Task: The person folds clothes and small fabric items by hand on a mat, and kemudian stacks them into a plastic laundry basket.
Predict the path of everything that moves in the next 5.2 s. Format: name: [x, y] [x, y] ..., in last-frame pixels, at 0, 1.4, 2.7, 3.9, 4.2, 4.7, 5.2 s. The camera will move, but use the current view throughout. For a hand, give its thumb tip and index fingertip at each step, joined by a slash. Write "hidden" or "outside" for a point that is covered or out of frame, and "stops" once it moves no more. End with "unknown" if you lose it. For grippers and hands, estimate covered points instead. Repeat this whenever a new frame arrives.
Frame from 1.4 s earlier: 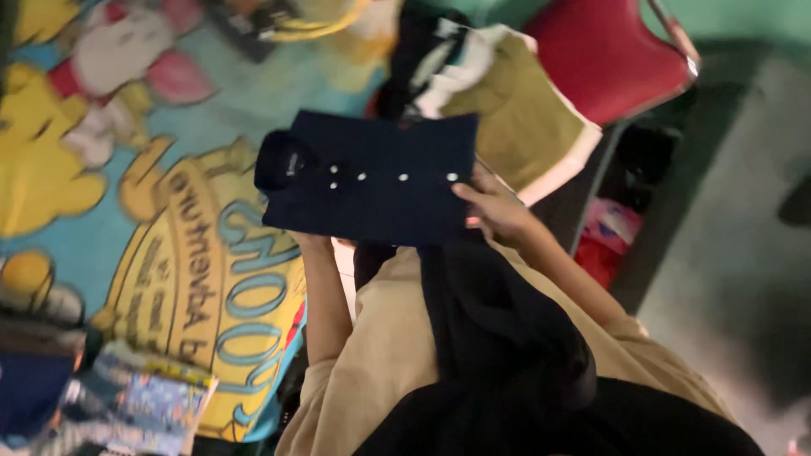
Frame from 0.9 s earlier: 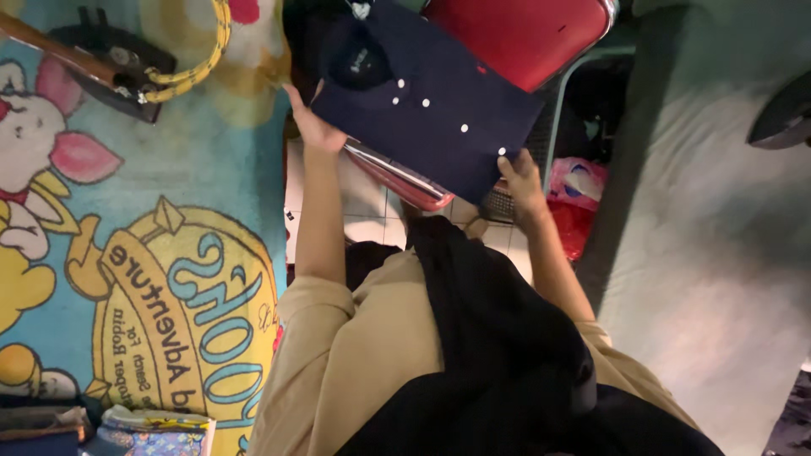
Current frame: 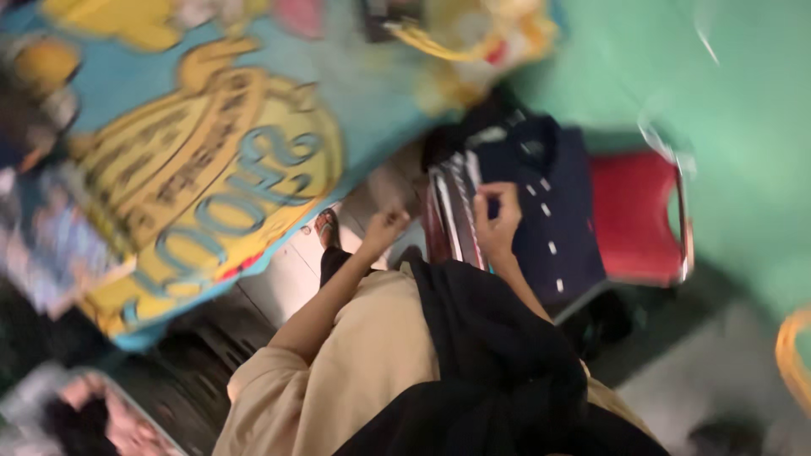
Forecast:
small cream fabric garment: hidden outside [209, 54] [227, 95] [265, 118] [251, 102] [196, 104]
left hand: [405, 217]/[403, 217] [400, 159]/[398, 148] [139, 10]/outside [130, 26]/[119, 26] [240, 129]/[219, 124] [249, 156]/[241, 152] [146, 145]/[125, 133]
right hand: [479, 194]/[483, 193] outside outside [280, 15]/[267, 4] [326, 98]/[323, 88] [306, 117]/[310, 111] [212, 5]/[213, 9]

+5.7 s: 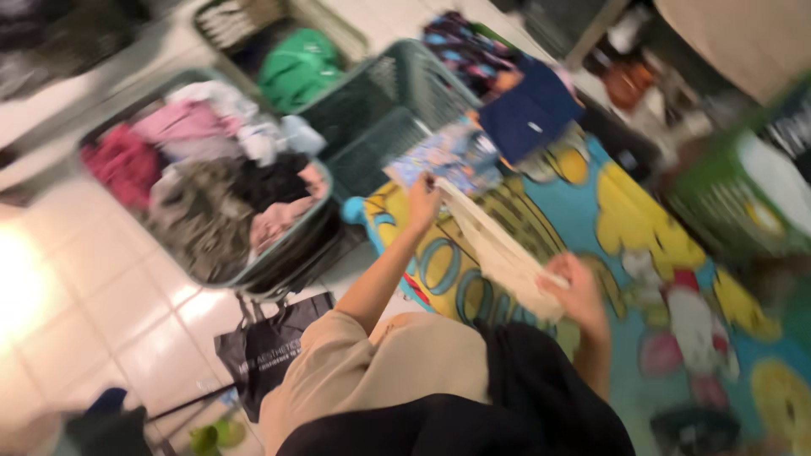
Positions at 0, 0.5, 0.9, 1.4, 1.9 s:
small cream fabric garment: [501, 251] [482, 246] [585, 265] [587, 223] [576, 226]
left hand: [438, 185]/[438, 180] [428, 193]/[443, 197] [459, 192]/[477, 209] [489, 166]/[502, 155] [509, 147]/[555, 120]
right hand: [541, 281]/[553, 272] [563, 274]/[554, 268] [685, 276]/[671, 257] [661, 330]/[655, 320] [608, 368]/[621, 358]

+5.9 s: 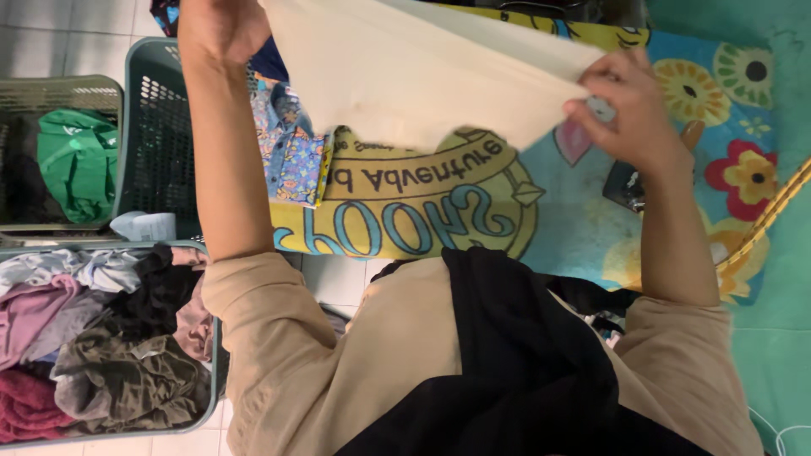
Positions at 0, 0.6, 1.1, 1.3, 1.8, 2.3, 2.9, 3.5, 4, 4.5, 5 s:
small cream fabric garment: [418, 70] [420, 101] [449, 119] [430, 114] [456, 99] [467, 91] [501, 153] [503, 170] [485, 168] [531, 116] [519, 155]
left hand: outside [402, 61]/[402, 47] [400, 67]/[396, 66] [359, 47]/[350, 55] [336, 36]/[334, 46] [387, 53]/[376, 53] [426, 206]/[424, 203] [422, 153]/[424, 141] [481, 159]/[480, 143] [517, 96]/[525, 69] [494, 198]/[496, 187]
right hand: [568, 111]/[581, 95] [554, 89]/[566, 79] [488, 150]/[489, 130] [521, 146]/[518, 134] [564, 122]/[562, 101] [567, 78]/[573, 65] [587, 194]/[585, 184] [580, 151]/[588, 144] [496, 197]/[494, 203] [574, 103]/[587, 98] [543, 195]/[542, 185]

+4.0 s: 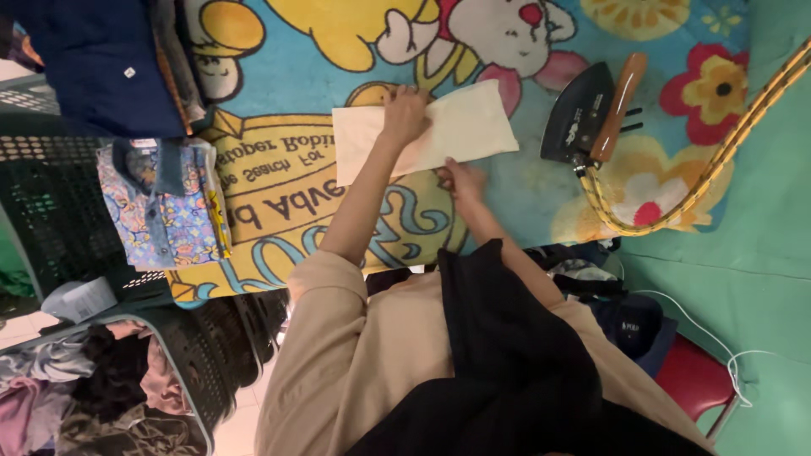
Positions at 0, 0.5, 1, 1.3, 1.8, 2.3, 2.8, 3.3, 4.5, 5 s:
small cream fabric garment: [431, 130] [470, 101] [463, 120] [456, 149] [481, 56] [468, 159] [462, 139] [371, 183] [163, 178] [163, 178]
folded navy shorts with white tag: [104, 66] [104, 66] [104, 66] [104, 66] [104, 66] [104, 66] [104, 66] [104, 66] [104, 66] [51, 90]
left hand: [426, 119]/[423, 100] [455, 71]/[461, 36] [442, 171]/[444, 159] [445, 185]/[445, 174] [467, 81]/[469, 62] [464, 207]/[463, 204] [449, 145]/[435, 124] [384, 153]/[375, 145] [146, 243]/[132, 259] [114, 230]/[103, 231]
right hand: [447, 161]/[445, 167] [527, 67]/[543, 59] [495, 164]/[494, 151] [506, 172]/[511, 168] [540, 72]/[544, 71] [514, 193]/[517, 191] [487, 128]/[501, 100] [423, 133]/[422, 123] [178, 105]/[211, 70] [180, 112]/[137, 85]

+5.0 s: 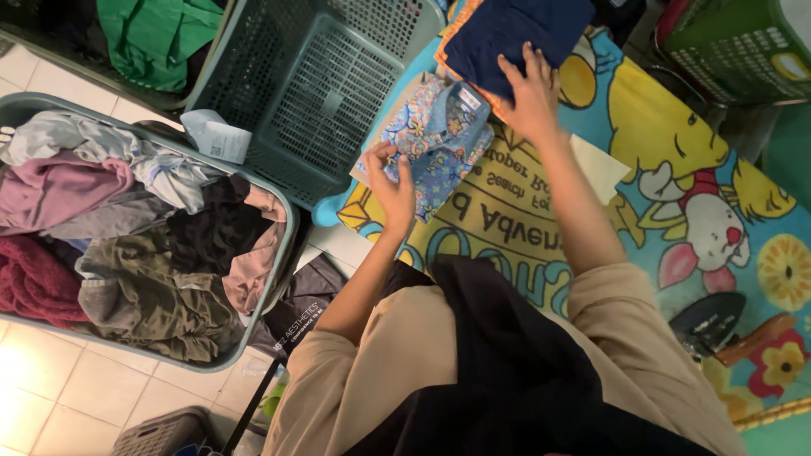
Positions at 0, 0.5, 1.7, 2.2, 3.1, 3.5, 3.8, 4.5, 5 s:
folded navy shorts with white tag: [517, 35] [532, 62] [515, 213] stops
folded clothes bundle with orange checked top: [456, 44] [456, 44] [472, 49] [500, 31] [743, 256] [764, 272] [722, 235] [687, 205] [687, 205]
folded plain blue garment: hidden hidden hidden [457, 86] [517, 223] [537, 267] [545, 260] [543, 248] [557, 247]
left hand: [404, 156]/[394, 151] [466, 162]/[482, 163] [421, 60]/[409, 50] [480, 116]/[480, 114] unknown
right hand: [503, 98]/[501, 59] [574, 94]/[565, 70] [492, 78]/[487, 78] [551, 51]/[542, 39] [751, 320]/[748, 295] [778, 335]/[773, 306] [757, 270]/[745, 246] [566, 260]/[583, 251] [594, 203]/[612, 190]

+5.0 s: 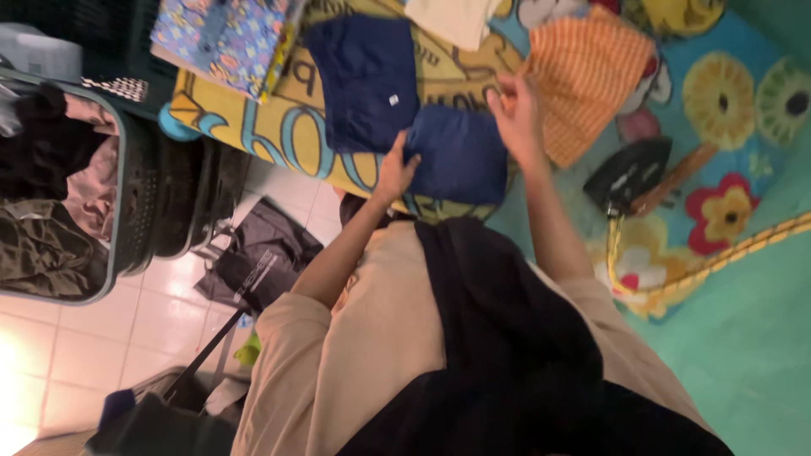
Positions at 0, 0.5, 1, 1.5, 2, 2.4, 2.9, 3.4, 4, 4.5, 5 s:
small cream fabric garment: [451, 16] outside [364, 83] [235, 210] [204, 270] [212, 299] [209, 310] [212, 315] [205, 309] [214, 305] [211, 311]
folded plain blue garment: [457, 153] [435, 150] [435, 150] hidden hidden hidden hidden hidden hidden hidden hidden
left hand: [418, 158]/[408, 129] [354, 159]/[345, 153] [326, 151]/[322, 146] [281, 188]/[269, 176] [187, 287]/[180, 265] [194, 304]/[183, 294] [188, 319]/[182, 308] [185, 325]/[177, 312] [179, 320]/[163, 310] [178, 312]/[168, 300] [188, 312]/[167, 300]
right hand: [490, 98]/[506, 80] [465, 9]/outside [390, 46]/[376, 16] [235, 184]/[216, 165] [207, 254]/[183, 239] [220, 280]/[198, 274] [216, 290]/[194, 286] [217, 292]/[194, 290] [215, 287]/[194, 285] [221, 290]/[197, 285] [221, 302]/[207, 300]

